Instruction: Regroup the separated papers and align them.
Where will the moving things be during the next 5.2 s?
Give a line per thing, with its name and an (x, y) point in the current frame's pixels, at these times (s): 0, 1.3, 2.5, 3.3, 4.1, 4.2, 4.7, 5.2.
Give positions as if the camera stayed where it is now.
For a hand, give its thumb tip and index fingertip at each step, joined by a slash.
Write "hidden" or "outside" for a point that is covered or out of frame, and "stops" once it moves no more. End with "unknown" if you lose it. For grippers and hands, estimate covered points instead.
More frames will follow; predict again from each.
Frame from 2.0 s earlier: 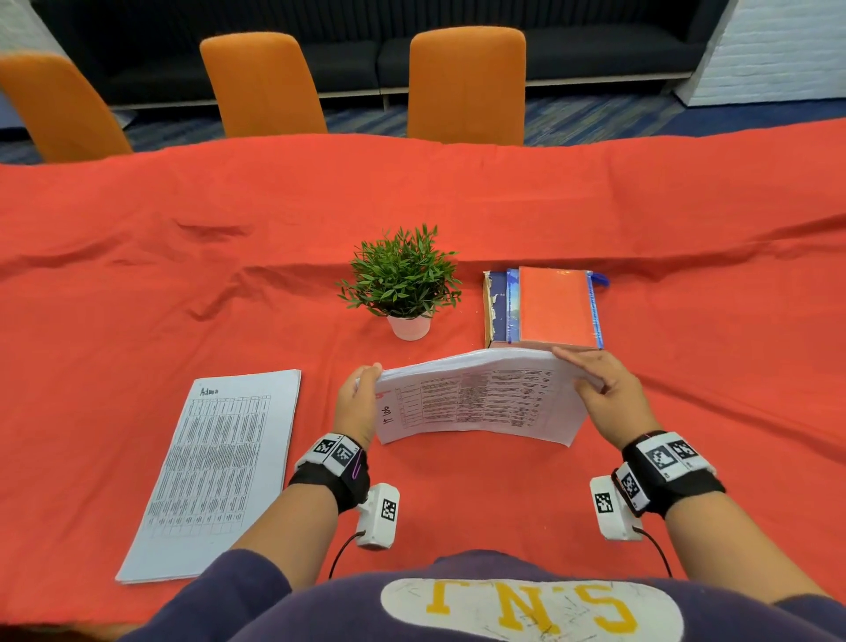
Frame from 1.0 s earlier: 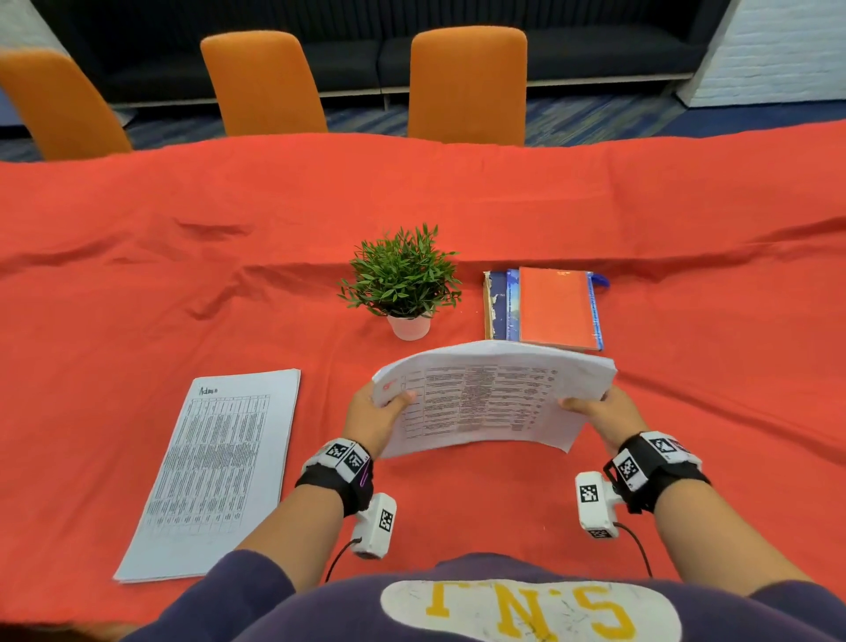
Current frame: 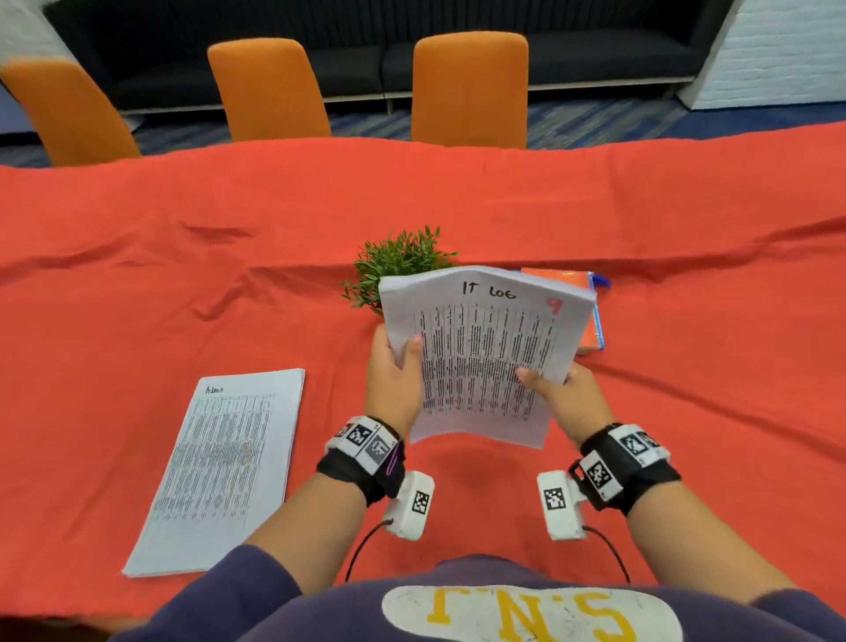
paper stack headed "IT LOG": (482, 355) (470, 391) (228, 465) (272, 431) (514, 381) (509, 385) (507, 390) (512, 300)
left hand: (415, 337)/(414, 321) (413, 401)/(417, 375) (170, 469)/(174, 463) (220, 431)/(222, 419) (459, 386)/(445, 357) (463, 381)/(443, 352) (458, 372)/(455, 356) (452, 318)/(448, 297)
right hand: (518, 373)/(518, 356) (513, 415)/(506, 405) (258, 490)/(267, 497) (312, 455)/(309, 441) (546, 401)/(547, 373) (544, 396)/(547, 371) (541, 421)/(541, 397) (575, 386)/(567, 359)

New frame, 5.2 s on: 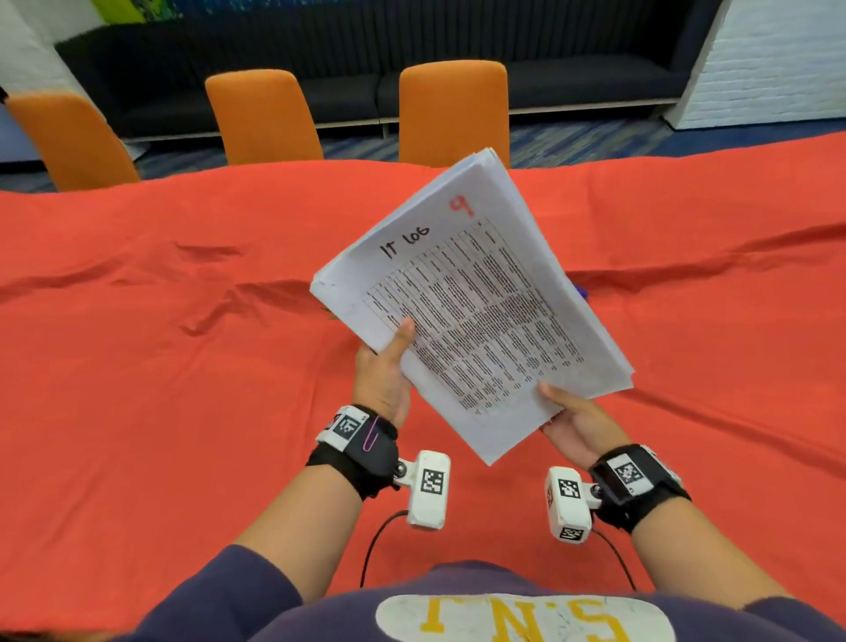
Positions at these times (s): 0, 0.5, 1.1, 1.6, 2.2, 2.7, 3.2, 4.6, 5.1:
paper stack headed "IT LOG": (473, 307) (503, 396) (497, 415) (499, 417) (504, 426) (499, 427) (498, 427) (495, 419) (496, 420)
left hand: (413, 324)/(409, 305) (401, 406)/(402, 379) (423, 421)/(412, 404) (423, 420)/(411, 403) (388, 393)/(396, 417) (373, 386)/(393, 391) (388, 391)/(393, 392) (421, 421)/(409, 394) (427, 424)/(419, 406)
right hand: (538, 390)/(533, 365) (585, 411)/(579, 382) (565, 428)/(562, 397) (567, 429)/(562, 395) (569, 435)/(564, 400) (568, 430)/(563, 397) (570, 429)/(563, 398) (563, 425)/(558, 397) (559, 434)/(559, 403)

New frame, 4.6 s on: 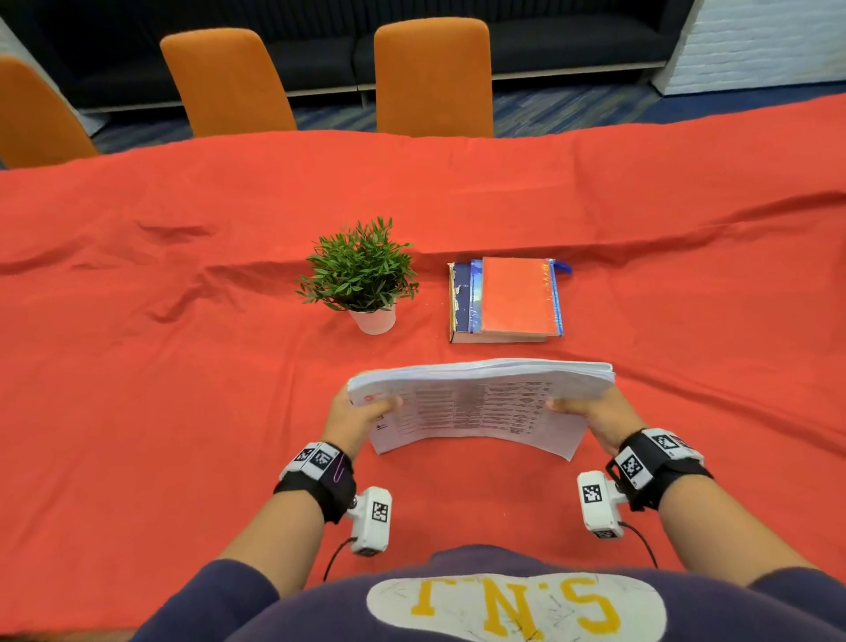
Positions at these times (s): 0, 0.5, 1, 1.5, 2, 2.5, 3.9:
paper stack headed "IT LOG": (478, 404) (479, 404) (481, 399) (476, 372) (490, 350) (483, 367) (482, 368)
left hand: (402, 408)/(389, 380) (409, 411)/(400, 393) (410, 399)/(404, 380) (413, 349)/(401, 342) (420, 326)/(416, 307) (415, 354)/(413, 343) (417, 377)/(422, 353)
right hand: (547, 409)/(542, 379) (543, 418)/(543, 385) (569, 377)/(589, 320) (520, 357)/(535, 357) (527, 362)/(528, 340) (515, 378)/(519, 357) (554, 320)/(578, 247)

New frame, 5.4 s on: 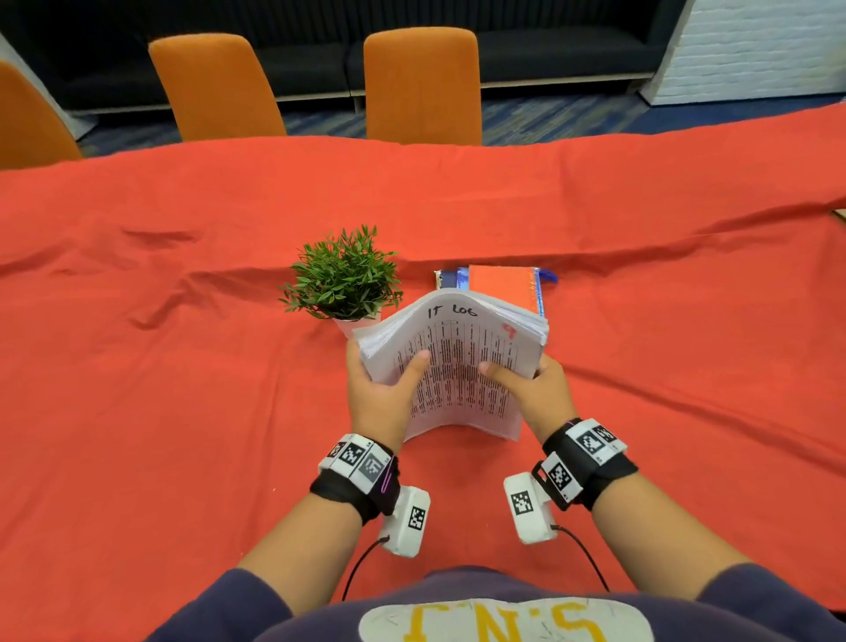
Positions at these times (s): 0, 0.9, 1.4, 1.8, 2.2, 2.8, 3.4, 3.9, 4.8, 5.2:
paper stack headed "IT LOG": (455, 364) (453, 369) (429, 296) (441, 304) (469, 378) (474, 367) (464, 386) (467, 385) (473, 393) (474, 395)
left hand: (424, 353)/(387, 328) (415, 358)/(392, 332) (384, 298)/(368, 285) (382, 313)/(372, 309) (431, 351)/(390, 274) (424, 338)/(422, 323) (422, 378)/(411, 360) (438, 393)/(422, 370) (442, 400)/(428, 373) (434, 383)/(414, 355)
right hand: (484, 367)/(491, 341) (482, 370)/(487, 341) (506, 376)/(544, 378) (514, 365)/(508, 342) (531, 357)/(546, 363) (530, 373)/(526, 341) (498, 398)/(502, 376) (493, 404)/(498, 384) (497, 407)/(506, 382) (513, 384)/(517, 345)

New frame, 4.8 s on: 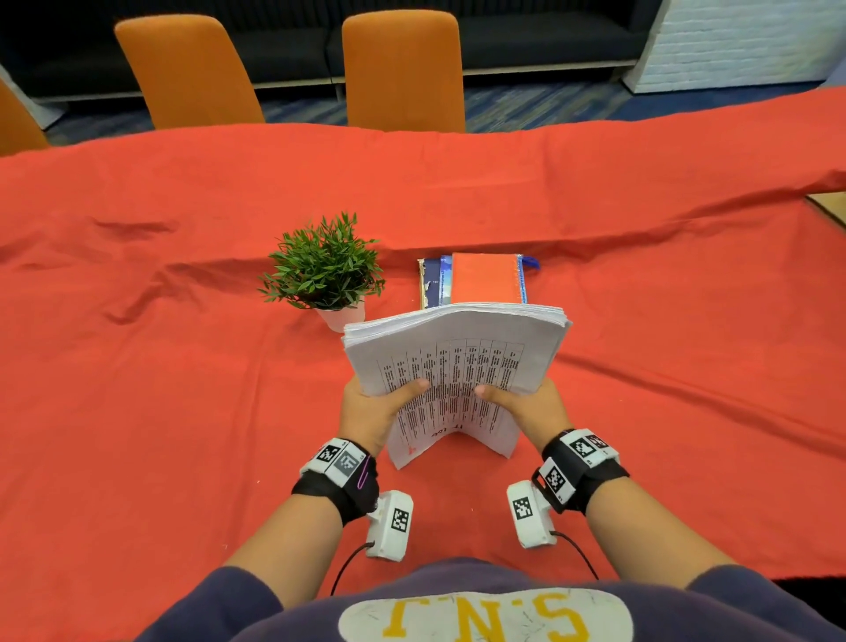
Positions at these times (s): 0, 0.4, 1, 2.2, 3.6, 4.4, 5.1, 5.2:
paper stack headed "IT LOG": (455, 379) (455, 380) (458, 384) (436, 383) (459, 348) (446, 288) (461, 350) (462, 340)
left hand: (424, 386)/(409, 360) (414, 369)/(395, 341) (419, 365)/(396, 337) (422, 366)/(412, 336) (391, 384)/(375, 389) (401, 332)/(403, 323) (393, 354)/(396, 327) (393, 358)/(397, 331)
right hand: (479, 392)/(487, 366) (493, 367)/(497, 329) (493, 361)/(508, 308) (433, 363)/(401, 294) (500, 279)/(504, 277) (509, 328)/(512, 318) (499, 345)/(497, 318) (498, 348)/(500, 323)

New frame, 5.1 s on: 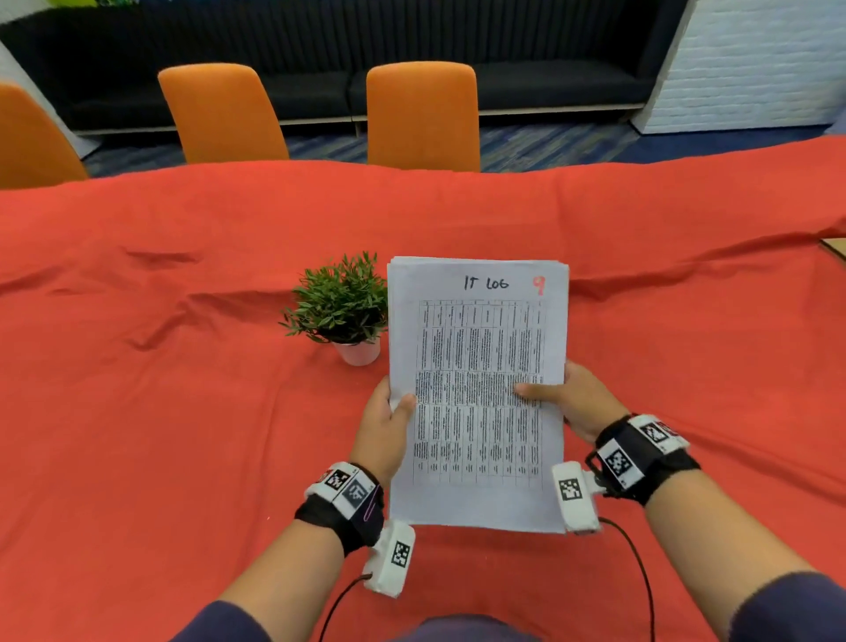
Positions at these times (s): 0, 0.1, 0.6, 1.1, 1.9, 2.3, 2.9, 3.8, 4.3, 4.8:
paper stack headed "IT LOG": (478, 393) (480, 383) (465, 416) (463, 422) (464, 382) (472, 409) (474, 392) (467, 492) stops
left hand: (411, 394)/(415, 367) (411, 398)/(416, 372) (411, 421)/(394, 401) (404, 424)/(390, 396) (402, 368)/(396, 365) (419, 390)/(398, 369) (403, 397)/(404, 389) (406, 469)/(401, 466) (405, 489)/(394, 470) (404, 500)/(394, 470)
right hand: (517, 390)/(515, 361) (516, 392)/(518, 366) (495, 430)/(502, 406) (497, 438)/(503, 402) (496, 370)/(500, 354) (505, 401)/(514, 368) (504, 404)/(509, 387) (508, 464)/(515, 458) (522, 500)/(524, 501) (518, 506)/(520, 503)

